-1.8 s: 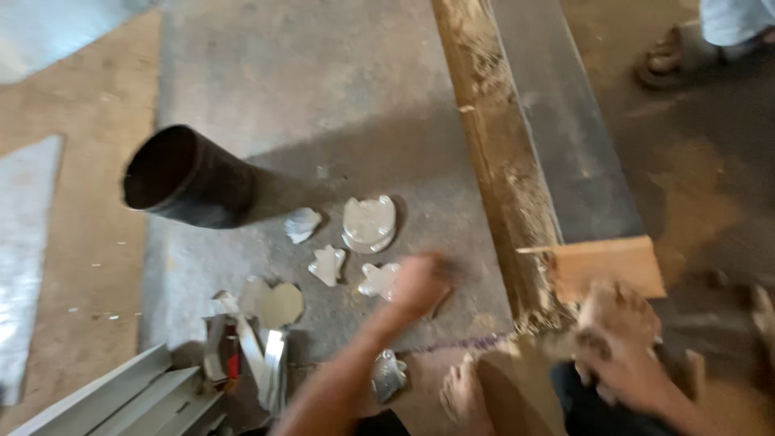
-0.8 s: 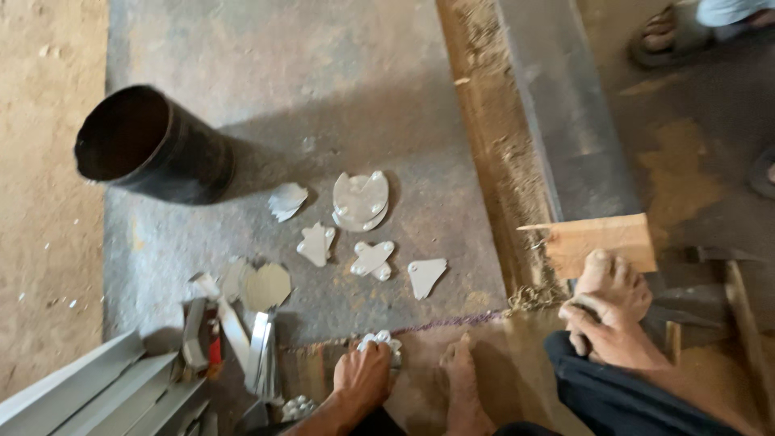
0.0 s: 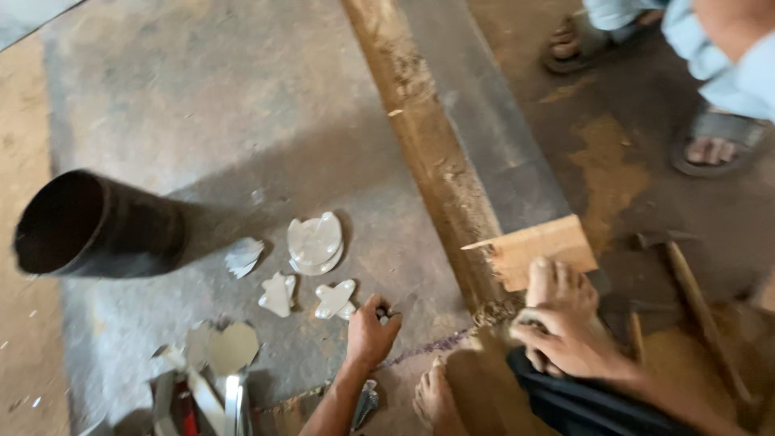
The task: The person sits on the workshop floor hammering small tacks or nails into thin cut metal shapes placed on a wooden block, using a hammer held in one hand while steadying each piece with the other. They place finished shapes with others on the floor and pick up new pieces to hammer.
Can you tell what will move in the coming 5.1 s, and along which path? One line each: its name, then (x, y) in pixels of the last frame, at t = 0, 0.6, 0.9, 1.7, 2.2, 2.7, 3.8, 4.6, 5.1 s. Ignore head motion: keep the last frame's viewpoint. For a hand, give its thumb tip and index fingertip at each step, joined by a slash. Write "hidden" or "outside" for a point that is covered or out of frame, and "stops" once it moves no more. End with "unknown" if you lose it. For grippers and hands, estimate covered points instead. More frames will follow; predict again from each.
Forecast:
large wooden-handled hammer: (636, 329) (636, 329) (636, 329) hidden hidden hidden hidden (660, 327) (693, 263)
dark steel punch: (534, 331) (528, 305) (533, 295) (480, 216) (488, 224) (485, 230) (532, 207) (536, 221) (543, 227)
small triangular metal piece: (384, 315) (499, 300) (508, 296) (521, 220) (524, 232) (529, 238) (543, 238) (545, 250) (545, 250)
left hand: (401, 311)/(389, 305) (495, 343)/(496, 292) (513, 333)/(513, 268) (500, 211)/(499, 195) (503, 229)/(497, 222) (507, 235)/(501, 228) (540, 214)/(544, 203) (543, 225)/(550, 216) (550, 229)/(554, 221)
right hand: (515, 329)/(519, 332) (519, 315)/(518, 294) (529, 307)/(527, 294) (541, 214)/(532, 209) (530, 218)/(535, 213) (531, 223)/(533, 220) (545, 216)/(545, 210) (669, 346)/(681, 352) (681, 283)/(701, 285)

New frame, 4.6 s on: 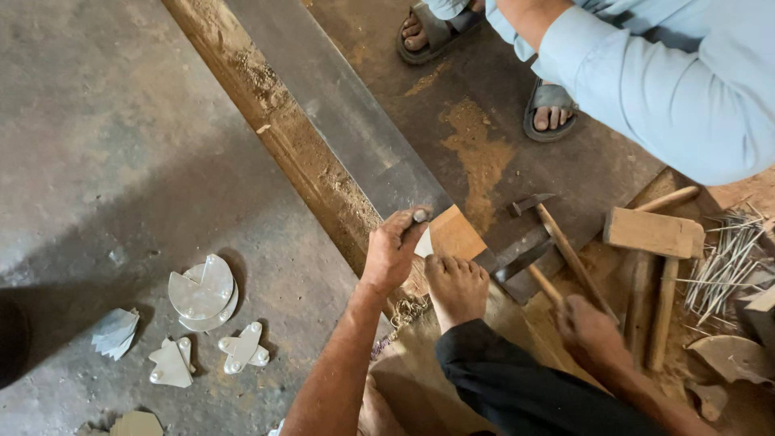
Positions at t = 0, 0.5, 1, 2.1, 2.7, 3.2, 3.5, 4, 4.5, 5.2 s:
large wooden-handled hammer: (541, 281) (540, 233) (532, 240) (482, 230) (569, 235) (616, 251) (493, 236) (488, 251) (503, 248) (478, 240)
dark steel punch: (417, 219) (423, 223) (424, 225) (425, 229) (427, 233) (429, 236) (429, 239) (419, 226) (420, 239) (430, 247)
small triangular metal piece: (424, 245) (424, 245) (424, 245) (424, 245) (424, 245) (424, 245) (424, 245) (424, 245) (408, 229) (410, 230)
left hand: (423, 222)/(427, 211) (429, 225)/(432, 215) (429, 225)/(432, 216) (429, 234)/(431, 217) (433, 237)/(434, 224) (433, 243)/(436, 228) (435, 245)/(438, 233) (427, 233)/(432, 220) (430, 243)/(428, 228) (434, 247)/(436, 235)
right hand: (547, 300)/(558, 301) (531, 259)/(548, 255) (518, 259)/(521, 244) (516, 277)/(524, 274) (565, 283)/(551, 275) (588, 293)/(582, 288) (522, 286)/(522, 287) (514, 296)/(524, 282) (527, 295)/(531, 277) (511, 283)/(524, 286)

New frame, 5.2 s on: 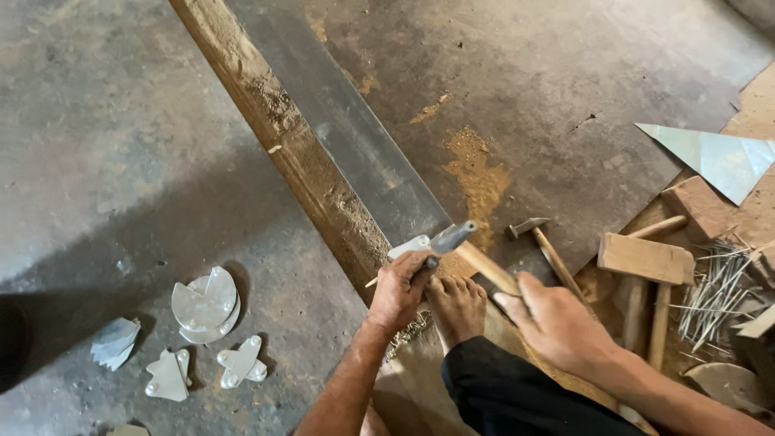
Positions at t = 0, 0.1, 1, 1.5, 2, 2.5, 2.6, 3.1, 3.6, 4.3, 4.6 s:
large wooden-handled hammer: (475, 257) (503, 243) (468, 277) (498, 264) (519, 302) (519, 302) (519, 302) (519, 302) (519, 302) (538, 300) (542, 287)
dark steel punch: (429, 264) (424, 261) (422, 271) (428, 269) (379, 255) (392, 268) (388, 268) (399, 266) (421, 217) (442, 238) (441, 234)
small triangular metal piece: (409, 247) (409, 247) (409, 247) (409, 247) (413, 253) (425, 241) (423, 246) (429, 256) (434, 259) (443, 265) (443, 265)
left hand: (433, 264)/(435, 253) (430, 263)/(430, 253) (429, 275)/(434, 255) (434, 272)/(432, 260) (396, 251)/(392, 250) (416, 257)/(415, 238) (409, 256)/(412, 238) (412, 261)/(410, 247) (428, 223)/(430, 211) (450, 239)/(450, 226) (449, 236)/(449, 223)
right hand: (507, 301)/(520, 304) (529, 297)/(529, 298) (507, 315)/(523, 312) (517, 303)/(522, 301) (516, 271)/(524, 250) (442, 239)/(444, 242) (436, 244)/(442, 249) (443, 242)/(440, 237) (442, 240)/(442, 235) (546, 324)/(548, 320) (559, 321)/(568, 321)

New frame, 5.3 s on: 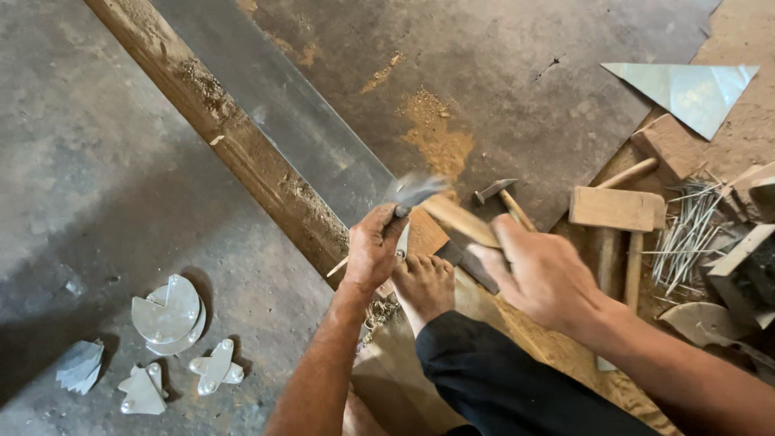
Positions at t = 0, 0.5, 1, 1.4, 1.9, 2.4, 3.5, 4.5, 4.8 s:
large wooden-handled hammer: (444, 211) (477, 204) (514, 213) (485, 208) (516, 219) (555, 227) (475, 236) (452, 239) (553, 243)
dark steel punch: (398, 214) (400, 216) (400, 217) (400, 219) (402, 221) (403, 224) (406, 229) (400, 235) (407, 235)
left hand: (405, 215)/(404, 206) (406, 216)/(407, 206) (405, 219)/(407, 210) (405, 219)/(411, 212) (407, 225)/(407, 214) (409, 227)/(410, 217) (410, 235)/(412, 224) (410, 241)/(414, 224) (410, 243)/(413, 230)
right hand: (482, 252)/(503, 250) (502, 249)/(507, 250) (517, 256)/(521, 263) (512, 259)/(510, 254) (518, 271)/(520, 276) (529, 276)/(528, 282) (494, 273)/(501, 283) (487, 282)/(496, 289) (520, 279)/(529, 285)

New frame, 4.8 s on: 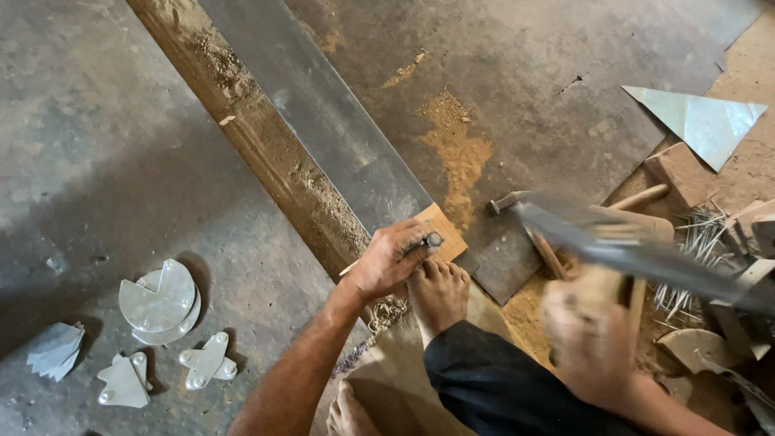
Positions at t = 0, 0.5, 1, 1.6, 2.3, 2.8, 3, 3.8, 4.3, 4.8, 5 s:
large wooden-handled hammer: (599, 266) (543, 260) (478, 261) (449, 255) (526, 245) (575, 252) (459, 230) (541, 191) (465, 218) (481, 227) (515, 233)
dark steel punch: (430, 241) (430, 244) (421, 244) (397, 223) (409, 234) (410, 233) (406, 236) (400, 226) (400, 230) (407, 238) (382, 227)
left hand: (432, 250)/(437, 237) (432, 252)/(437, 236) (427, 252)/(441, 230) (410, 229)/(413, 217) (415, 238)/(415, 225) (418, 236)/(417, 226) (416, 237)/(412, 222) (409, 231)/(410, 218) (414, 234)/(410, 226) (420, 241)/(420, 227) (410, 223)/(402, 219)
right hand: (551, 299)/(558, 305) (529, 293)/(536, 284) (511, 311)/(519, 308) (482, 300)/(497, 294) (500, 283)/(503, 290) (543, 297)/(547, 305) (500, 287)/(507, 287) (553, 281)/(546, 286) (512, 288)/(519, 290) (512, 279)/(515, 282) (515, 281)/(519, 305)

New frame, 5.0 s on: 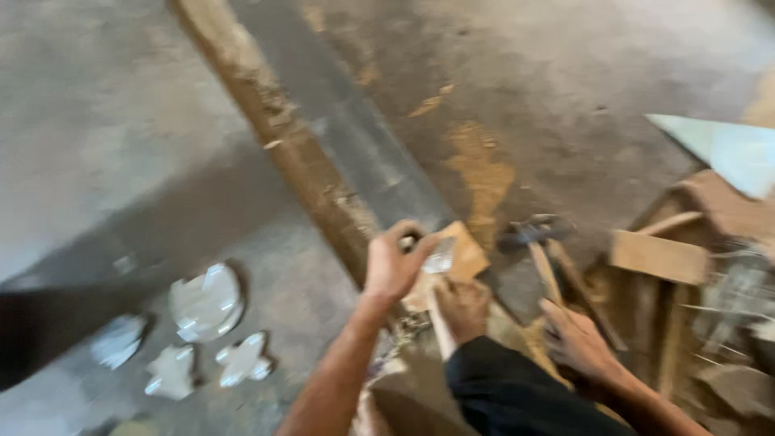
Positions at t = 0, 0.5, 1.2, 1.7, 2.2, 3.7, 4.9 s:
large wooden-handled hammer: (539, 254) (517, 301) (517, 301) (517, 301) (517, 301) (517, 301) hidden
dark steel punch: (408, 242) (426, 282) (448, 334) (448, 331) (446, 334) (404, 236) (389, 214)
small triangular metal piece: (440, 256) (368, 353) outside outside outside hidden hidden
small triangular metal piece: (171, 373) (171, 373) (171, 373) (171, 373) (162, 373) (420, 240) (417, 251)
left hand: (434, 239)/(428, 235) (397, 289)/(390, 288) outside (169, 384)/(128, 383) (168, 378)/(122, 383) (415, 247)/(404, 220) (400, 220)/(401, 208)
right hand: (538, 300)/(542, 325) (441, 315)/(444, 312) (432, 341)/(439, 345) (432, 337)/(437, 331) (429, 340)/(432, 335) (440, 230)/(431, 225) (423, 233)/(433, 229)

